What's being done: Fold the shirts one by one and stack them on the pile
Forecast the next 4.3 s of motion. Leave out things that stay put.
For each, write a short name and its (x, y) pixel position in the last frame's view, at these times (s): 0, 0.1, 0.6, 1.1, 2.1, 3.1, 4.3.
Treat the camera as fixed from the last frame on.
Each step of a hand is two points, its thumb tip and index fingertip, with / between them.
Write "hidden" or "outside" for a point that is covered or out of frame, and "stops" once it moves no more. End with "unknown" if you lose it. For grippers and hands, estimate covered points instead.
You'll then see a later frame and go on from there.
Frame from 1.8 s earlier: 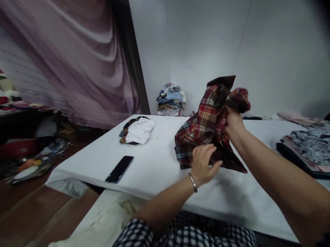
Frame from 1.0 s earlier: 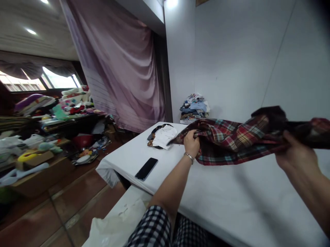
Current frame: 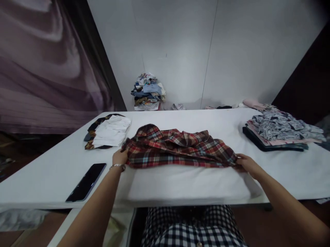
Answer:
red and brown plaid shirt: (178, 148) (178, 152) (174, 155) (180, 152) (183, 151) (181, 152) (178, 148)
left hand: (127, 147)/(128, 149) (128, 151)/(128, 153) (156, 145)/(155, 139) (152, 137)/(149, 136) unknown
right hand: (235, 158)/(233, 153) (236, 156)/(234, 150) (190, 148)/(188, 146) (204, 123)/(204, 122) (218, 144)/(218, 143) (211, 136)/(211, 134) (218, 170)/(212, 162)

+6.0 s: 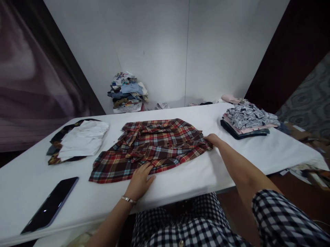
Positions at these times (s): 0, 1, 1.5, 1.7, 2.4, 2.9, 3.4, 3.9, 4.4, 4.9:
red and brown plaid shirt: (152, 146) (161, 148) (161, 148) (162, 150) (164, 148) (162, 150) (162, 150) (160, 149) (163, 148) (162, 146)
left hand: (153, 176)/(153, 167) (151, 172)/(152, 172) (142, 148)/(142, 148) (143, 135)/(143, 134) (144, 128)/(138, 129) (144, 130)/(139, 131) (143, 131)/(140, 133) (142, 133)/(140, 133) (144, 128)/(141, 127) (149, 154)/(148, 150)
right hand: (202, 137)/(205, 141) (224, 142)/(226, 145) (205, 134)/(208, 136) (211, 128)/(211, 128) (204, 123)/(205, 127) (200, 118)/(199, 120) (193, 133)/(193, 132) (193, 136)/(194, 138) (215, 128)/(217, 130) (220, 136)/(221, 138)

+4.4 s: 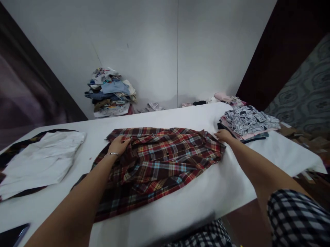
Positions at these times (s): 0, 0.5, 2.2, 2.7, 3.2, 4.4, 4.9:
red and brown plaid shirt: (155, 163) (153, 162) (167, 164) (161, 177) (154, 162) (158, 162) (158, 163)
left hand: (130, 139)/(127, 137) (136, 178)/(136, 169) (113, 193)/(125, 181) outside/(53, 239) (97, 175)/(97, 175) (83, 195)/(82, 195) (85, 192)/(84, 194)
right hand: (214, 134)/(216, 136) (220, 143)/(221, 145) unknown

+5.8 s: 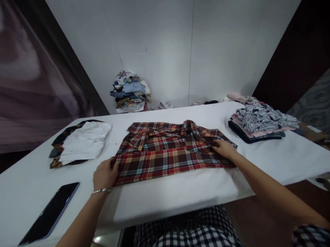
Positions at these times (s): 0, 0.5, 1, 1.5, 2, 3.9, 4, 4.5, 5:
left hand: (119, 162)/(117, 159) (138, 168)/(136, 160) (137, 167)/(136, 161) (139, 158)/(134, 154) (135, 143)/(135, 145) (130, 109)/(125, 112) (130, 106)/(125, 110) (124, 111)/(120, 114) (125, 159)/(123, 163)

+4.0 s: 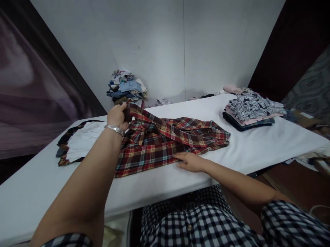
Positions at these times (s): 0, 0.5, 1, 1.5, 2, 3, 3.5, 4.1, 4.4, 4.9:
red and brown plaid shirt: (168, 141) (167, 142) (169, 143) (172, 142) (174, 143) (173, 142) (172, 143) stops
left hand: (127, 103)/(123, 107) (122, 108)/(118, 111) (126, 154)/(125, 157) (123, 152)/(122, 150) (121, 161)/(122, 160) (153, 152)/(148, 147) (144, 137)/(142, 134) (132, 135)/(135, 138) (128, 136)/(133, 138) (129, 131)/(130, 132)
right hand: (179, 161)/(174, 154) (186, 148)/(185, 141) (205, 148)/(207, 144) (209, 146)/(205, 139) (212, 151)/(206, 150) unknown

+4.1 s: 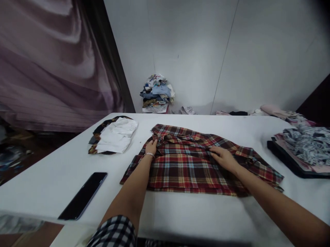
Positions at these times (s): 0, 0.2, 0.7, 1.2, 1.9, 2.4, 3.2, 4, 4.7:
left hand: (156, 140)/(158, 143) (153, 140)/(156, 143) (154, 135)/(155, 136) (146, 132)/(149, 133) unknown
right hand: (211, 153)/(208, 151) (188, 146)/(186, 140) (172, 147)/(168, 145) (158, 138)/(157, 129) (147, 139)/(151, 134) (157, 143)/(154, 144) (195, 135)/(197, 132) (172, 139)/(169, 136) (177, 126)/(176, 127)

